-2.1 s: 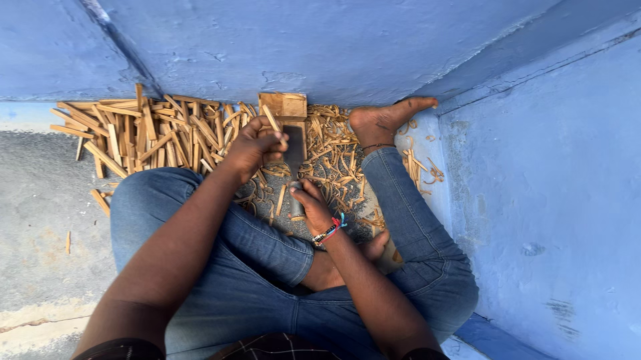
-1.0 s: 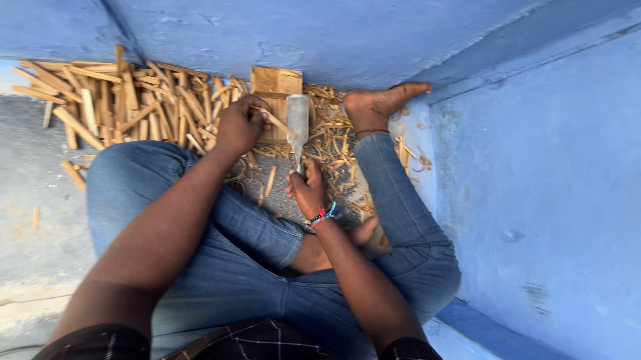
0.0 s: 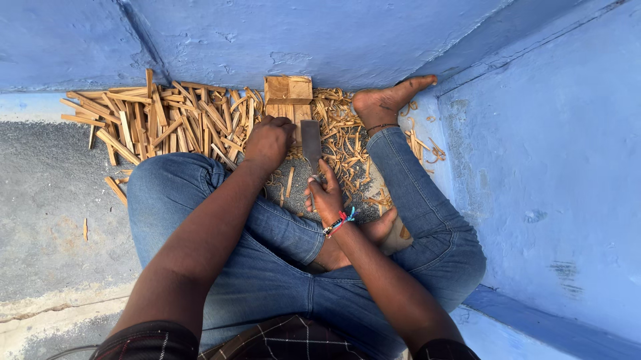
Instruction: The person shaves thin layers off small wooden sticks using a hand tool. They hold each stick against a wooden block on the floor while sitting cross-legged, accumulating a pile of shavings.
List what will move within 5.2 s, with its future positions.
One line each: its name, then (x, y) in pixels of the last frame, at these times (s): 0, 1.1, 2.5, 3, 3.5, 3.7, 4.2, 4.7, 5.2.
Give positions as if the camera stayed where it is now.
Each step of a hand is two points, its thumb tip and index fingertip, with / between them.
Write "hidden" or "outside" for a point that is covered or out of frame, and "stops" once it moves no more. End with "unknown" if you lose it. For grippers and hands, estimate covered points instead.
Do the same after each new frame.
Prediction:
flat steel chisel: (312, 162) (305, 159) (315, 155) (305, 153) (304, 147) (304, 146) (304, 144) (306, 148) (308, 143)
left hand: (284, 140)/(291, 130) (281, 135)/(290, 116) (204, 109)/(207, 95) (188, 115)/(188, 92) (148, 107)/(133, 100) (161, 118)/(145, 98) (147, 97)/(135, 81) (129, 86)/(117, 78) (113, 80)/(117, 89)
right hand: (310, 180)/(320, 161) (305, 177)/(309, 160) (312, 179)/(319, 161) (302, 176)/(309, 157) (301, 173)/(307, 154) stops

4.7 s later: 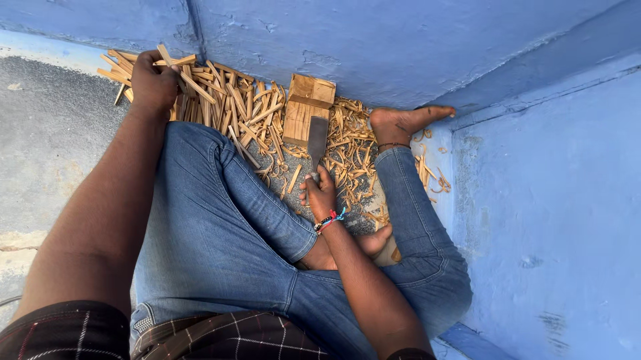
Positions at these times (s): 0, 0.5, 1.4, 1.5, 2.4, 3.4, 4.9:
left hand: (176, 66)/(168, 58) (163, 60)/(163, 70) (200, 113)/(150, 61) (197, 96)/(140, 53) (218, 115)/(161, 64) (182, 38)/(163, 43) (192, 42)/(181, 41)

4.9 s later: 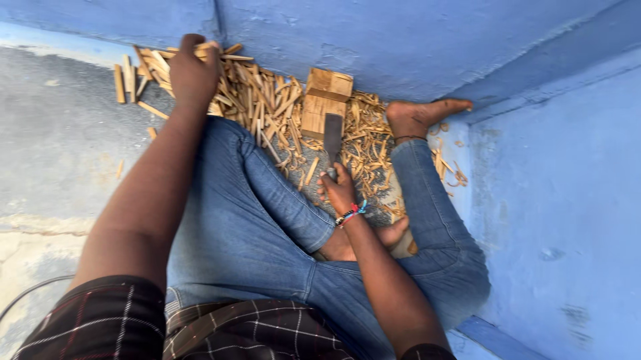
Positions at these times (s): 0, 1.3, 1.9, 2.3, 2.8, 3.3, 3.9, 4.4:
flat steel chisel: (332, 152) (342, 158) (365, 150) (356, 169) (329, 179) (332, 178) (330, 156) (321, 152)
short flat wooden stick: (203, 48) (333, 143) (353, 161) (312, 130) (309, 140) (313, 140) (320, 116) (311, 112)
left hand: (215, 43)/(204, 42) (313, 141)/(320, 137) (339, 149)/(346, 145) (301, 128)/(303, 121) (305, 156)/(305, 153) (313, 158)/(310, 141) (310, 133)/(315, 119) (305, 131)/(310, 116)
right hand: (321, 173)/(331, 161) (332, 176)/(332, 170) (355, 167)/(355, 161) (346, 183)/(347, 179) (326, 201)/(331, 190) (327, 200)/(334, 189) (322, 181)/(334, 163) (313, 174)/(327, 156)

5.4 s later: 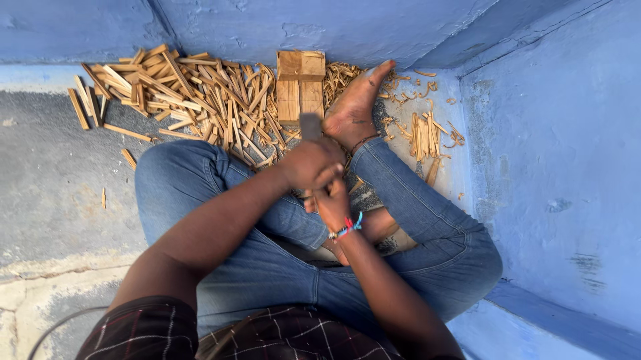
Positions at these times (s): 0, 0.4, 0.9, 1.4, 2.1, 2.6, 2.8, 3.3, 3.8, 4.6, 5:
flat steel chisel: (312, 152) (306, 159) (304, 155) (306, 155) (302, 123) (307, 118) (345, 103) (319, 142) (318, 150) (306, 159) (307, 143)
left hand: (338, 171)/(338, 166) (344, 168)/(334, 172) (343, 163)/(327, 169) (343, 163)/(330, 168) (335, 125)/(327, 127) (277, 81)/(281, 94) (274, 85)/(274, 77) (295, 115)/(299, 105) (296, 114)/(298, 105) (335, 164)/(332, 162) (332, 152)/(330, 151)
right hand: (312, 184)/(316, 173) (309, 189)/(309, 196) (307, 189)/(307, 197) (307, 185)/(308, 191) (302, 146)/(301, 154) (308, 149)/(315, 124) (335, 139)/(351, 114) (319, 169)/(326, 144) (318, 170)/(325, 147) (310, 182)/(310, 184) (309, 168)/(308, 174)

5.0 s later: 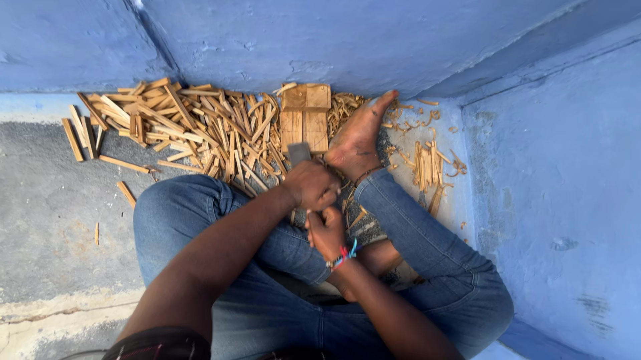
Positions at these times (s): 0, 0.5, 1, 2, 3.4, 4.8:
flat steel chisel: (306, 185) (306, 163) (341, 179) (326, 178) (324, 192) (316, 198)
left hand: (332, 195)/(329, 192) (333, 168)/(339, 165) (286, 136)/(292, 123) (290, 152)/(290, 145) (308, 163)/(316, 144) (345, 199)/(333, 204)
right hand: (308, 210)/(307, 215) (305, 184)/(303, 188) (337, 195)/(345, 173) (326, 203)/(332, 178) (324, 216)/(330, 189) (317, 227)/(318, 225)

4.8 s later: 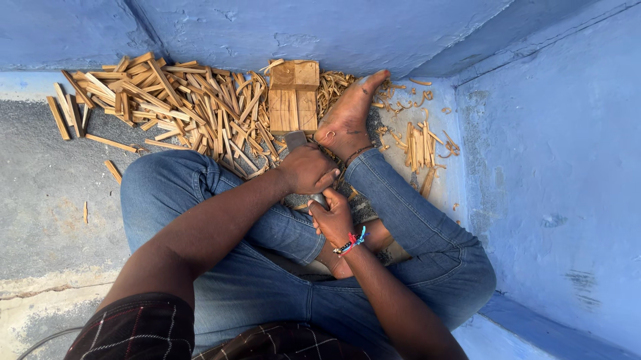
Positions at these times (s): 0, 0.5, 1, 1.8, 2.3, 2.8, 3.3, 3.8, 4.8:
flat steel chisel: (307, 173) (307, 170) (305, 161) (302, 129) (297, 130) (332, 148) (320, 150) (313, 160) (306, 160)
left hand: (337, 174)/(325, 179) (337, 170)/(325, 174) (334, 162)/(325, 163) (328, 132)/(325, 131) (288, 78)/(291, 97) (290, 115)/(297, 104) (293, 123)/(290, 118) (334, 169)/(333, 165) (334, 166)/(327, 167)
right hand: (309, 202)/(310, 200) (309, 200)/(309, 198) (305, 191)/(305, 190) (297, 154)/(300, 155) (294, 150)/(301, 127) (327, 170)/(339, 144) (317, 173)/(326, 149) (311, 189)/(315, 175) (306, 187)/(307, 188)

